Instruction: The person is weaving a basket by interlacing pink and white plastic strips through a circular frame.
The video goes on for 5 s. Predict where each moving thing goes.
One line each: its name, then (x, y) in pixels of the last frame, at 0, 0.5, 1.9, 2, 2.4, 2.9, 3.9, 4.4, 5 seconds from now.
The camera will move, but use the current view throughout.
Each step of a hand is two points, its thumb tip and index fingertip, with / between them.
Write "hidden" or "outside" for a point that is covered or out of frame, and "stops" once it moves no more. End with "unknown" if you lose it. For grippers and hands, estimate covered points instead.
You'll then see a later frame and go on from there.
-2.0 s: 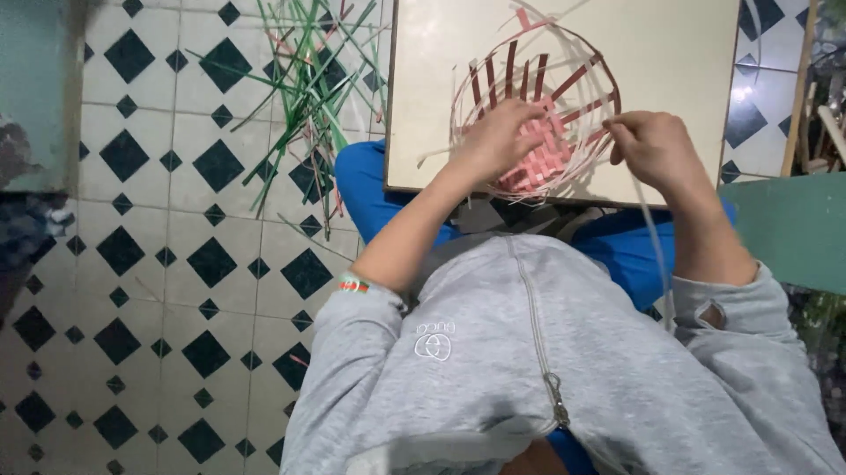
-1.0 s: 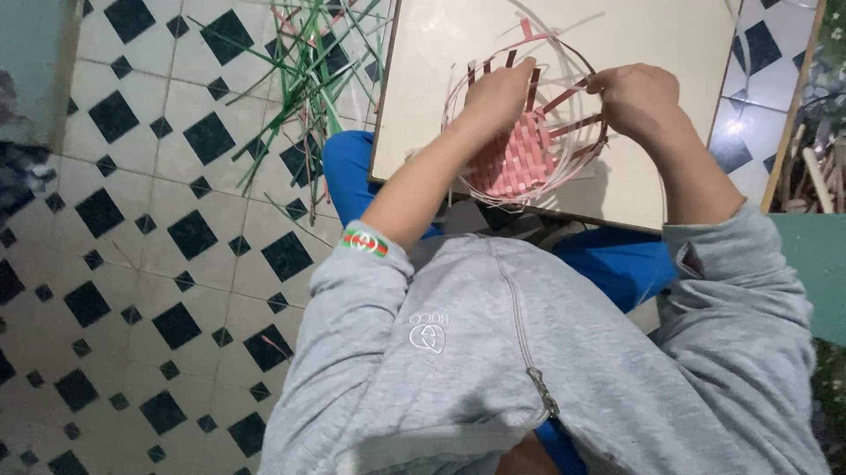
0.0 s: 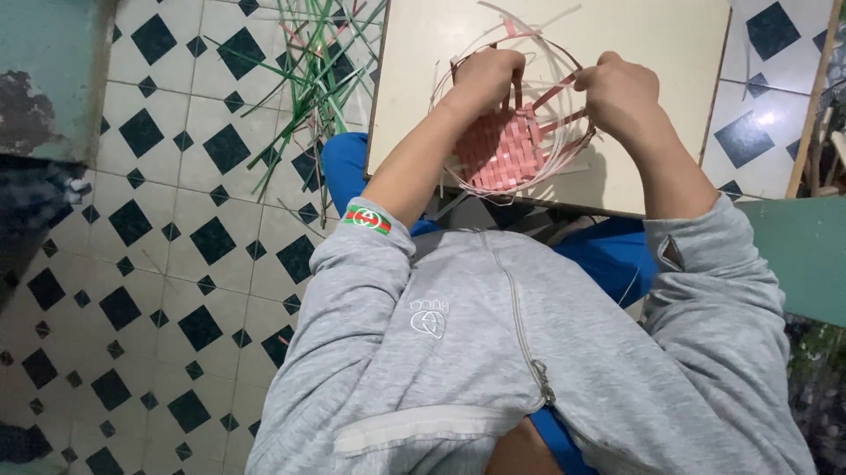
long white plastic strip: (579, 125) (572, 118) (681, 94) (684, 92) (664, 67) (667, 71) outside outside (711, 5)
left hand: (497, 83)/(509, 85) (511, 76)/(510, 89) (520, 132)/(516, 99) (525, 129)/(518, 102) (524, 141)/(514, 97) (518, 126)/(484, 69) (531, 137)/(520, 71) (529, 134)/(509, 66) (526, 129)/(517, 71)
right hand: (606, 102)/(576, 88) (586, 86)/(574, 92) (586, 80)/(564, 89) (586, 84)/(563, 92) (574, 67)/(564, 79) (587, 74)/(561, 79) (576, 74)/(567, 85) (561, 74)/(556, 81) (548, 89)/(537, 88)

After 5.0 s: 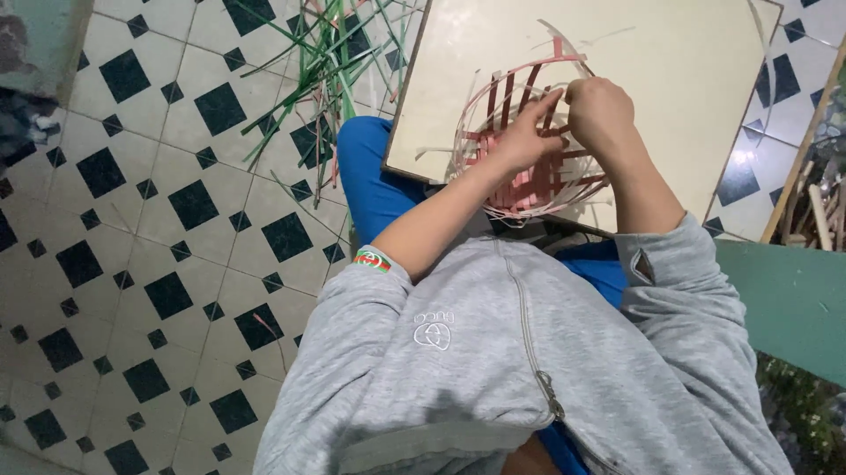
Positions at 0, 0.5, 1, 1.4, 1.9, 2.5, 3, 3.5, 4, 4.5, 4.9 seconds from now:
pink woven basket with circular frame: (533, 145) (534, 146) (533, 145) (533, 145) (533, 145) (543, 137) stops
long white plastic strip: (764, 55) (762, 47) (761, 47) (762, 50) (762, 51) (767, 55) (783, 92) (782, 94) (780, 89) (782, 87) (777, 77)
left hand: (561, 146)/(561, 86) (540, 132)/(529, 97) (549, 134)/(537, 96) (545, 131)/(536, 97) (544, 127)/(534, 100) (534, 70)/(561, 53) (540, 72)/(570, 61) (540, 87)/(574, 30) (538, 95)/(591, 48) (546, 94)/(597, 54) (523, 177)/(548, 158)
right hand: (586, 109)/(573, 105) (592, 113)/(582, 118) (588, 115)/(575, 112) (591, 117)/(576, 113) (592, 119)/(577, 115) (608, 127)/(599, 131) (619, 138)/(608, 140) (619, 141)/(608, 141) (620, 140)/(609, 141) (608, 136)/(598, 139) (617, 138)/(599, 140)

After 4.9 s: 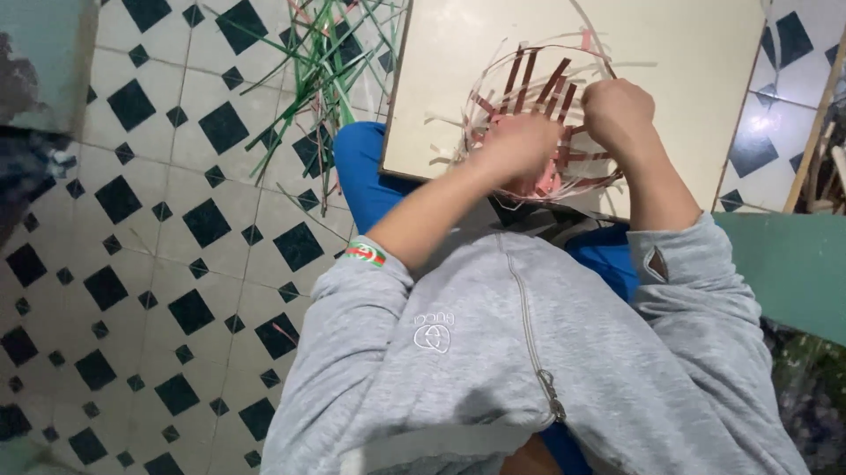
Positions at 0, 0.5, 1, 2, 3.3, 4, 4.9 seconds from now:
long white plastic strip: (775, 42) (767, 42) (768, 39) (771, 35) (772, 49) (767, 60) hidden
left hand: (517, 170)/(541, 148) (543, 188)/(554, 154) (529, 173)/(535, 113) (529, 174)/(541, 124) (531, 169)/(527, 136) (501, 129)/(504, 124) (480, 98)/(470, 105)
right hand: (612, 121)/(594, 124) (591, 104)/(579, 106) (603, 109)/(592, 109) (575, 100)/(568, 102) (580, 108)/(573, 108) (556, 96)/(556, 91) (514, 130)/(528, 124)

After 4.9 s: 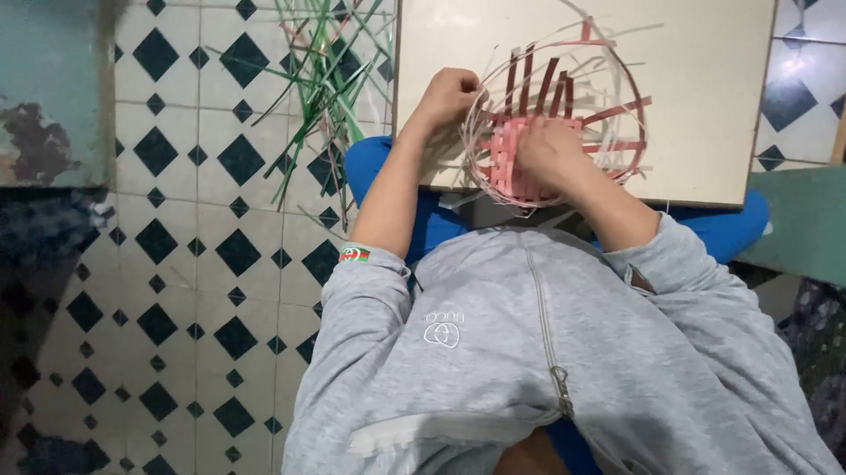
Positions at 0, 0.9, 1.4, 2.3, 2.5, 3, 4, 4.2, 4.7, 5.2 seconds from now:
left hand: (484, 96)/(474, 106) (504, 134)/(507, 121) (505, 147)/(511, 121) (498, 139)/(499, 119) (496, 147)/(496, 119) (497, 127)/(504, 114) (493, 113)/(500, 115) (492, 113)/(499, 116) (493, 106)/(498, 105) (489, 105)/(495, 107)
right hand: (523, 125)/(537, 116) (526, 132)/(535, 132) (524, 140)/(531, 132) (517, 160)/(499, 119) (512, 166)/(496, 124) (516, 169)/(496, 118) (502, 109)/(502, 109) (504, 99)/(506, 97) (498, 115)/(499, 116) (496, 116)/(497, 119)

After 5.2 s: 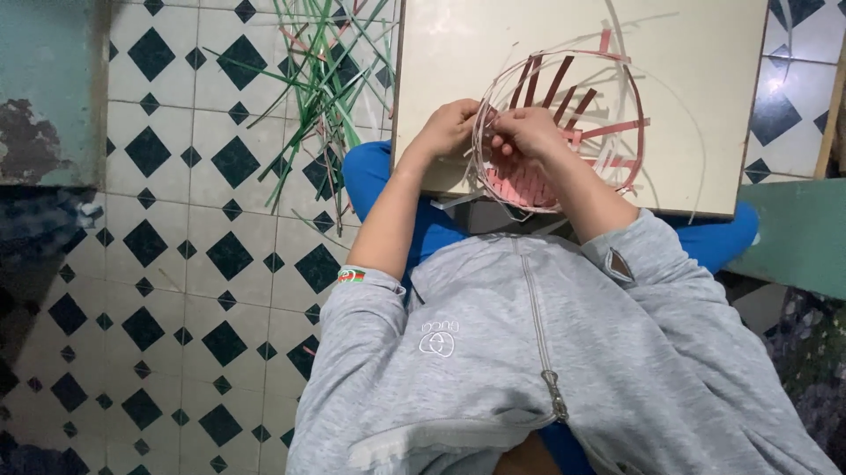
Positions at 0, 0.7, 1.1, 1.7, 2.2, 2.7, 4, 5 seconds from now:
left hand: (488, 114)/(493, 116) (474, 181)/(473, 173) (474, 171)/(471, 168) (492, 183)/(482, 177) (493, 185)/(478, 164) (494, 183)/(479, 160) (495, 184)/(480, 154) (494, 182)/(484, 161)
right hand: (494, 125)/(495, 128) (497, 134)/(494, 134) (496, 134)/(494, 135) (495, 135)/(492, 138) (485, 144)/(485, 152) (488, 143)/(487, 148) (486, 153)/(494, 157) (495, 157)/(496, 161)

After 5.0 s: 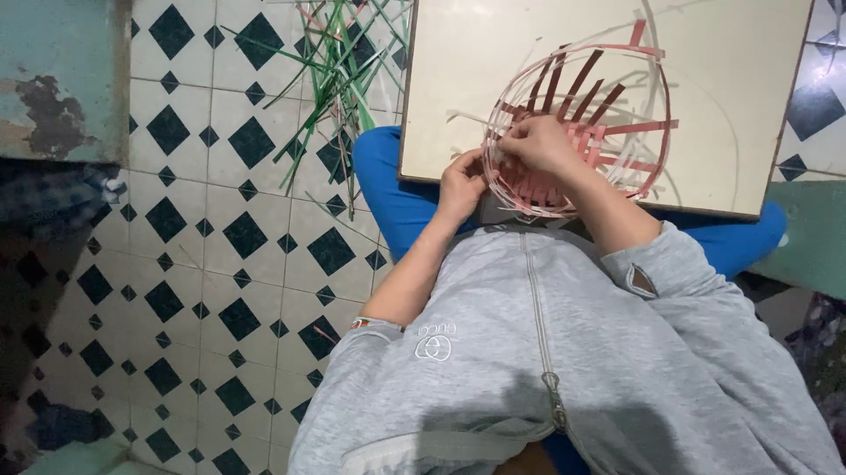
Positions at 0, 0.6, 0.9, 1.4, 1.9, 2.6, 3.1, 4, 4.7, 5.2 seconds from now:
long white plastic strip: (720, 112) (720, 112) (720, 112) (720, 112) (720, 112) (720, 112) (618, 171) (626, 135) (738, 104) (680, 87)
left hand: (500, 171)/(491, 149) (502, 171)/(495, 156) (501, 172)/(493, 158) (501, 170)/(495, 162) (503, 170)/(497, 164) (497, 170)/(495, 165) (492, 168)/(493, 164) (498, 186)/(495, 170) (503, 149)/(501, 149) (577, 184)/(600, 140)
right hand: (502, 145)/(502, 149) (495, 152)/(500, 156) (497, 157)/(504, 162) (494, 157)/(502, 160) (498, 158)/(509, 159) (504, 172)/(509, 171) (615, 161)/(613, 145) (628, 134)/(631, 123) (736, 97)/(736, 91) (706, 100)/(697, 89)

